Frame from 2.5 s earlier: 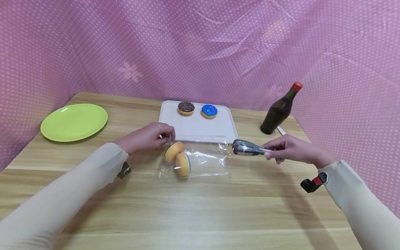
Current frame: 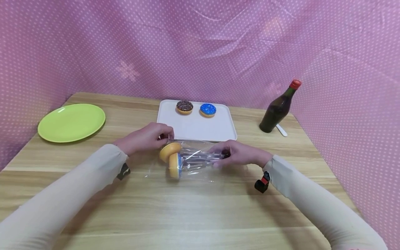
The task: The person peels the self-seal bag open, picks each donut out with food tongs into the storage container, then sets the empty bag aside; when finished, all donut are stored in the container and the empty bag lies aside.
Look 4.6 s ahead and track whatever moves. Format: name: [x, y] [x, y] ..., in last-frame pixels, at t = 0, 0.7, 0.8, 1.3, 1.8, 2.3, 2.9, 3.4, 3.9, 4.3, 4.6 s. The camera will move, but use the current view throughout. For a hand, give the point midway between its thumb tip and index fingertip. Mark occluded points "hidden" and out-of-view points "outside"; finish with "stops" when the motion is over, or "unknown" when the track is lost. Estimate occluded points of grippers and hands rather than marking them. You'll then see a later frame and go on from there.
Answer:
metal food tongs: [207, 158] [207, 156] [207, 156] [208, 158] [209, 156] [209, 150] [208, 148] [208, 148] [211, 147] [215, 147] [221, 146]
clear plastic self-seal bag: [184, 160] [186, 160] [186, 160] [188, 161] [188, 162] [190, 160] [191, 159] [191, 159] [194, 157] stops
chocolate sprinkled donut: [169, 151] [169, 151] [169, 151] [169, 151] [169, 151] [169, 151] [172, 150] [173, 150] [175, 148] [179, 147] [185, 144]
right hand: [207, 161] [208, 157] [208, 158] [208, 161] [211, 160] [211, 152] [211, 150] [212, 151] [211, 150] [217, 150] [221, 149]

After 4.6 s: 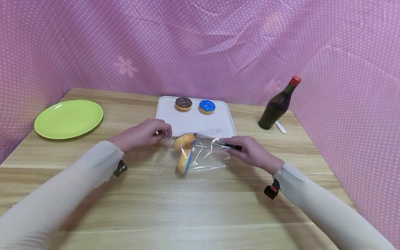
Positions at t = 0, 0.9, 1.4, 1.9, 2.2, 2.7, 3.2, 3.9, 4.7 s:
metal food tongs: [220, 144] [251, 143] [263, 130] [231, 119] [214, 116] [209, 117] [212, 124] [216, 127] [254, 130]
chocolate sprinkled donut: [184, 142] [216, 139] [230, 122] [203, 114] [187, 113] [182, 114] [182, 120] stops
right hand: [220, 147] [252, 147] [263, 134] [233, 122] [215, 119] [208, 120] [211, 126] [214, 128] [249, 132]

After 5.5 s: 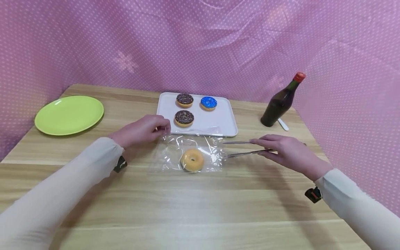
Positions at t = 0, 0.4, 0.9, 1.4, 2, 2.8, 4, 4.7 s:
metal food tongs: [258, 147] [242, 152] [228, 153] [222, 151] [218, 152] [229, 151] [260, 137] [237, 133]
blue sprinkled donut: [193, 160] [193, 160] [189, 161] [185, 162] [181, 155] [193, 151] [229, 121] [208, 118]
right hand: [253, 149] [239, 153] [227, 154] [222, 153] [219, 151] [230, 153] [257, 138] [235, 134]

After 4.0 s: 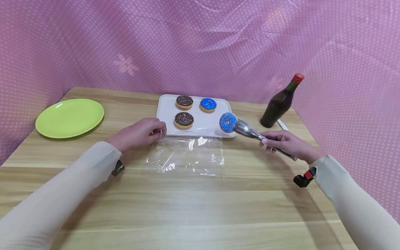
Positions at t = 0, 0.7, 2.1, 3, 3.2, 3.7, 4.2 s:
metal food tongs: [259, 138] [237, 134] [246, 136] [273, 137] stops
blue sprinkled donut: [228, 122] [208, 119] [213, 121] stops
left hand: [159, 135] [160, 137] [160, 138] [177, 149] [177, 155] [176, 158] [175, 158]
right hand: [257, 139] [235, 135] [242, 137] [266, 138] [265, 139] stops

